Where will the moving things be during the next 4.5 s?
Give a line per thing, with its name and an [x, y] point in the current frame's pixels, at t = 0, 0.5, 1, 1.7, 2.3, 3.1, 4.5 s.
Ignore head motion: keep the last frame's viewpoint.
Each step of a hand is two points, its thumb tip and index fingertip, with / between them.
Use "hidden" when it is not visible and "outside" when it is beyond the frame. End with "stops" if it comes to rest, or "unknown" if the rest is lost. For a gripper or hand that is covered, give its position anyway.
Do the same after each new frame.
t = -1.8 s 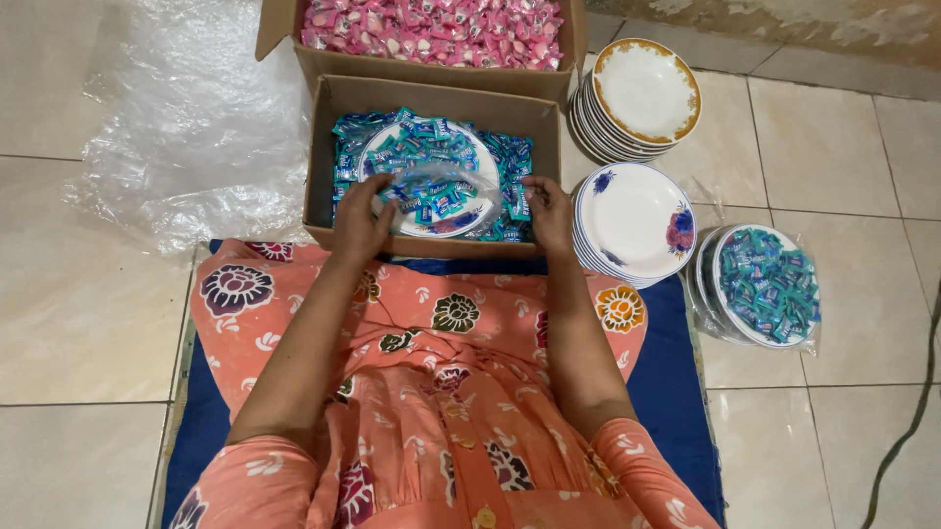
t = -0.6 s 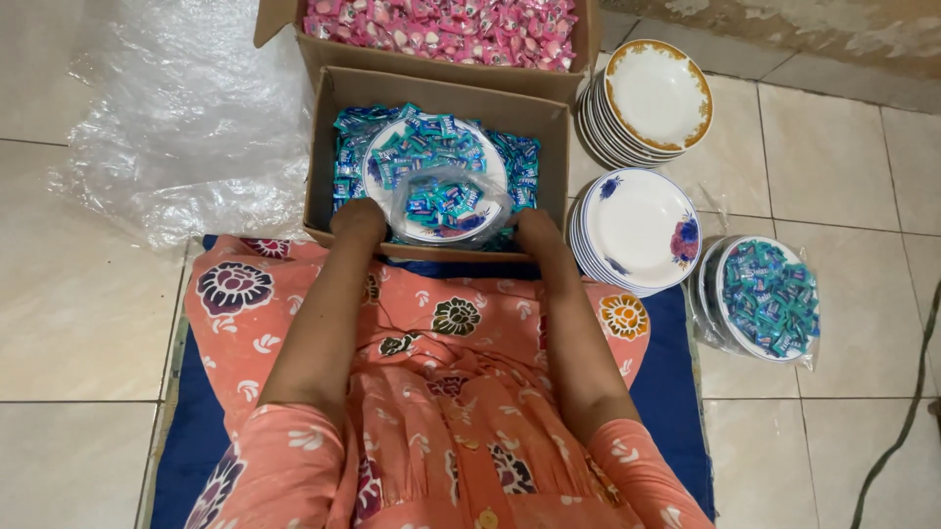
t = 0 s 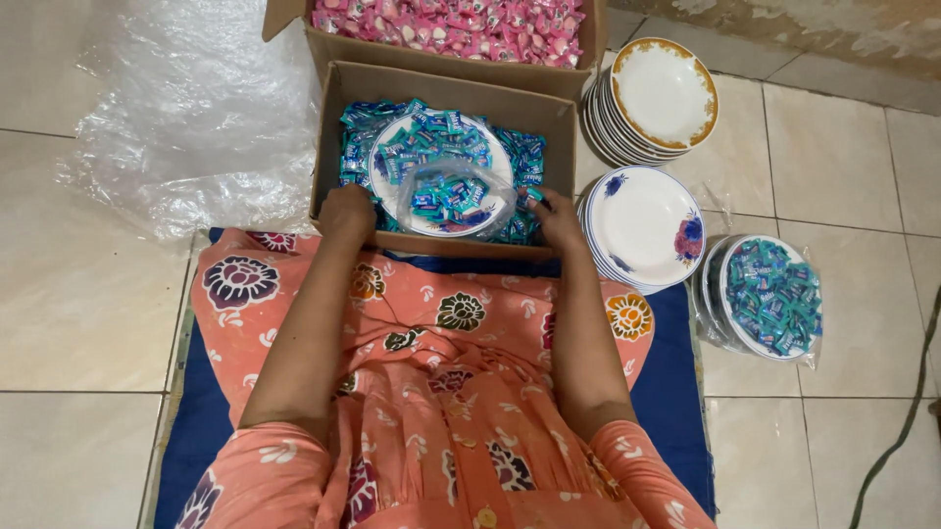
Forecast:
handful of blue wrapped candies: [534, 195] [548, 186] [551, 186] [543, 186] hidden hidden hidden
left hand: [358, 206]/[364, 206] [368, 222]/[366, 211] [362, 231]/[364, 231] [365, 184]/[355, 167] [419, 189]/[426, 170] [368, 223]/[364, 218] [370, 168]/[370, 140]
right hand: [526, 199]/[524, 188] [537, 193]/[544, 178] [547, 191]/[550, 181] [538, 191]/[538, 187] [508, 191]/[505, 178] [514, 222]/[509, 215] [496, 214]/[467, 198]

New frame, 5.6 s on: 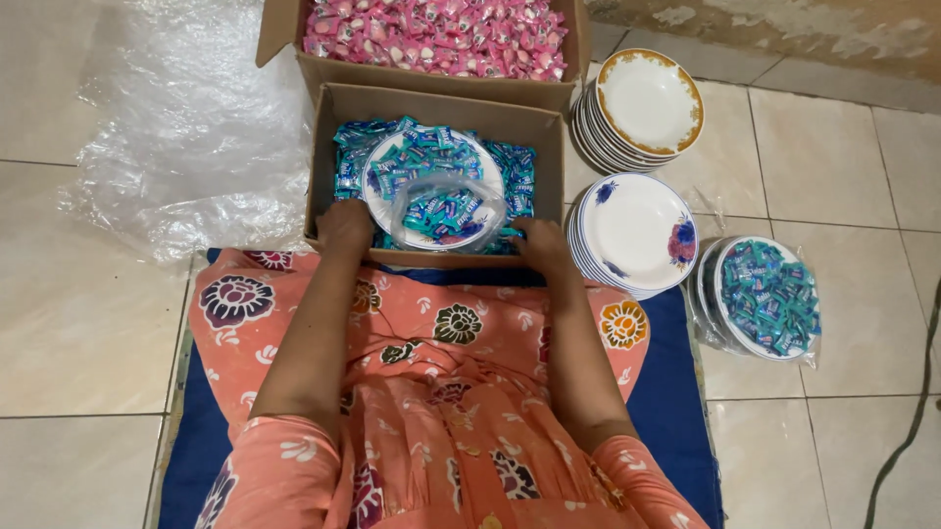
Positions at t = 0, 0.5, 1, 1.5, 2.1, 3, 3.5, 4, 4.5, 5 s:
handful of blue wrapped candies: [512, 234] [526, 206] [511, 200] hidden hidden hidden hidden hidden hidden hidden
left hand: [359, 219]/[361, 220] [359, 205]/[359, 197] [352, 201]/[349, 191] [430, 194]/[415, 184] [368, 251]/[368, 253] [368, 202]/[359, 200] [433, 213]/[435, 205] [459, 226]/[435, 217] [457, 244]/[441, 223] [441, 215]/[444, 202]
right hand: [511, 235]/[508, 226] [526, 211]/[532, 203] [518, 208]/[522, 193] [482, 217]/[477, 196] [494, 249]/[504, 250] [528, 205]/[526, 202] [491, 203]/[488, 197] [451, 236]/[448, 211] [457, 242]/[456, 224] [447, 212]/[439, 196]

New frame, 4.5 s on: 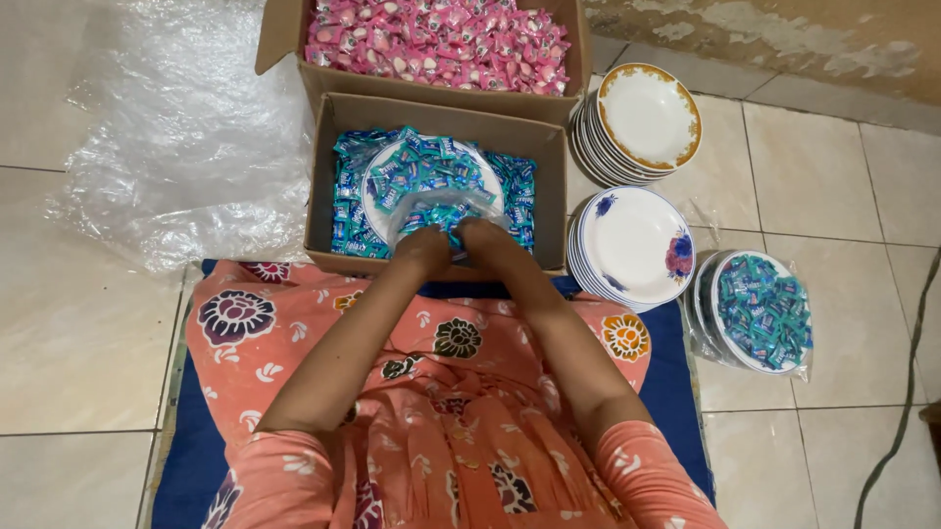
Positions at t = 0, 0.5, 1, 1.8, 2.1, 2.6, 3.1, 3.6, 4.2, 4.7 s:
handful of blue wrapped candies: hidden hidden hidden hidden hidden [535, 211] [509, 216] hidden hidden hidden
left hand: [457, 257]/[441, 235] [442, 229]/[445, 215] [447, 242]/[455, 228] [363, 254]/[358, 247] [356, 226]/[353, 229] [358, 200]/[353, 196] [425, 231]/[429, 211] [372, 253]/[366, 259] [362, 251]/[357, 246] [370, 226]/[367, 213]
right hand: [458, 256]/[457, 237] [448, 225]/[440, 209] [469, 229]/[451, 217] [506, 259]/[499, 255] [522, 223]/[511, 216] [537, 213]/[530, 203] [511, 217]/[505, 206] [517, 237]/[518, 229] [509, 256]/[501, 241] [516, 215]/[515, 205]

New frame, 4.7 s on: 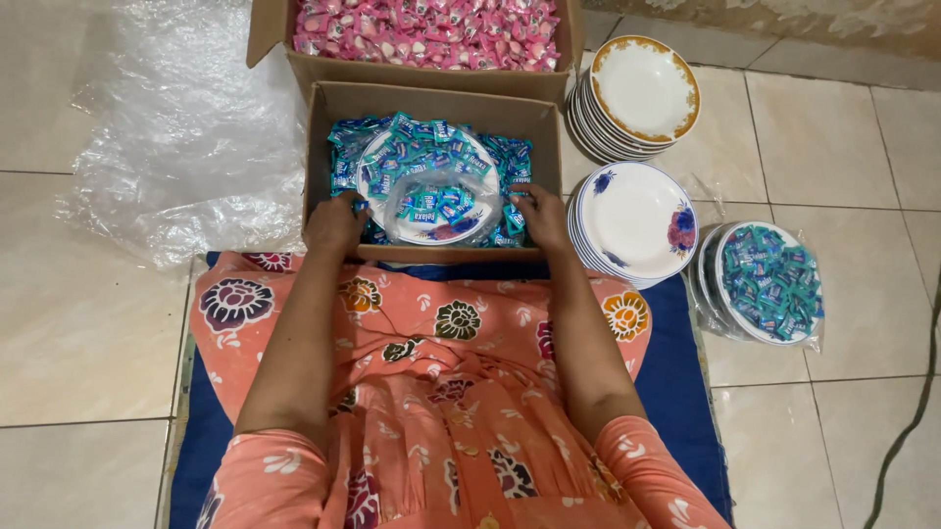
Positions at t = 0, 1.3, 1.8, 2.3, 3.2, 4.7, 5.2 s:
handful of blue wrapped candies: [519, 195] [497, 198] hidden hidden hidden hidden hidden
left hand: [364, 213]/[361, 201] [415, 200]/[423, 179] [373, 231]/[360, 218] [368, 243]/[367, 242] [356, 204]/[354, 196] [418, 216]/[421, 168] [376, 252]/[367, 249]
right hand: [510, 197]/[509, 186] [498, 198]/[489, 187] [492, 232]/[502, 223] [487, 252]/[490, 247] [516, 253]/[510, 237] [462, 222]/[451, 186] [494, 252]/[498, 220]

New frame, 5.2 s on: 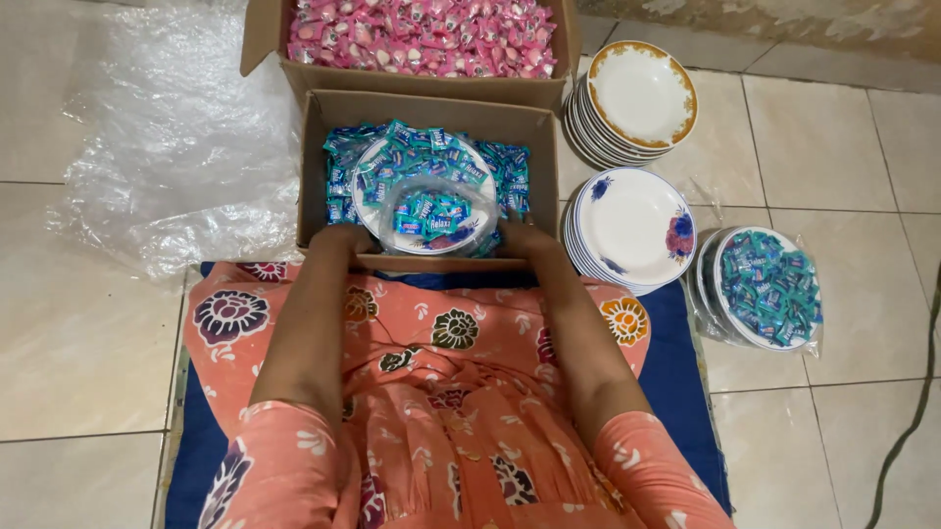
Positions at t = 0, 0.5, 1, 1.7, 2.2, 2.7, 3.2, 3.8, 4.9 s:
handful of blue wrapped candies: hidden hidden hidden hidden hidden hidden [511, 225] [484, 209] hidden
left hand: [372, 256]/[362, 254] [357, 241]/[355, 235] [347, 235]/[347, 230] [435, 220]/[437, 196] [363, 258]/[357, 231] [360, 249]/[357, 242] [347, 215]/[356, 214] [420, 211]/[429, 183] [361, 254]/[363, 246]
right hand: [491, 256]/[495, 224] [499, 237]/[492, 220] [515, 218]/[510, 209] [465, 212]/[457, 201] [501, 240]/[503, 228] [503, 248]/[501, 248] [508, 221]/[505, 217] [481, 211]/[476, 201] [501, 245]/[497, 236]

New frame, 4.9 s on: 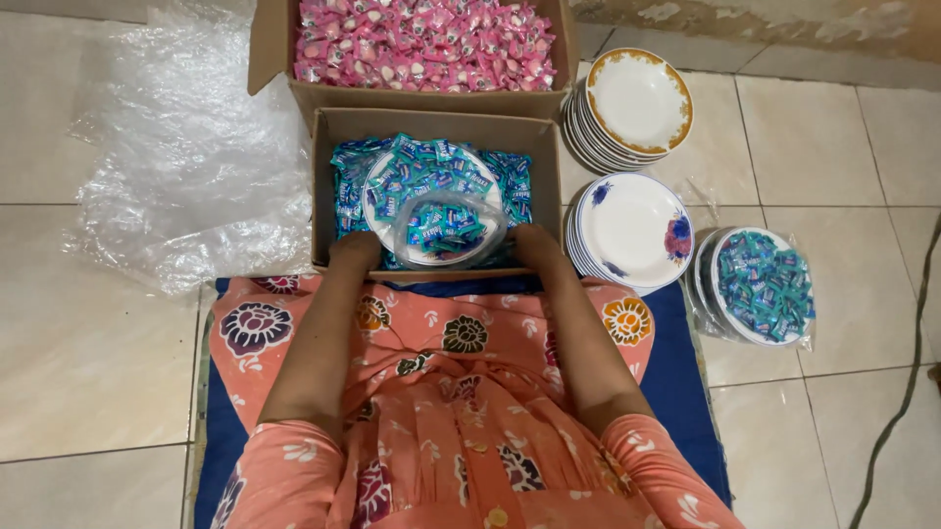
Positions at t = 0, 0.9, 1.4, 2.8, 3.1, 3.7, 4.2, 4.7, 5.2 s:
left hand: [368, 264]/[369, 256] [412, 233]/[420, 219] [365, 210]/[365, 193] [363, 264]/[352, 262] [375, 268]/[385, 265] [419, 207]/[427, 200] [428, 215]/[433, 208] [429, 221]/[433, 205] [424, 208]/[423, 196]
right hand: [504, 251]/[500, 242] [489, 217]/[479, 208] [518, 196]/[510, 187] [518, 232]/[516, 226] [517, 225]/[514, 215] [434, 258]/[433, 236] [429, 251]/[424, 233] [437, 247]/[426, 225] [433, 247]/[415, 218]

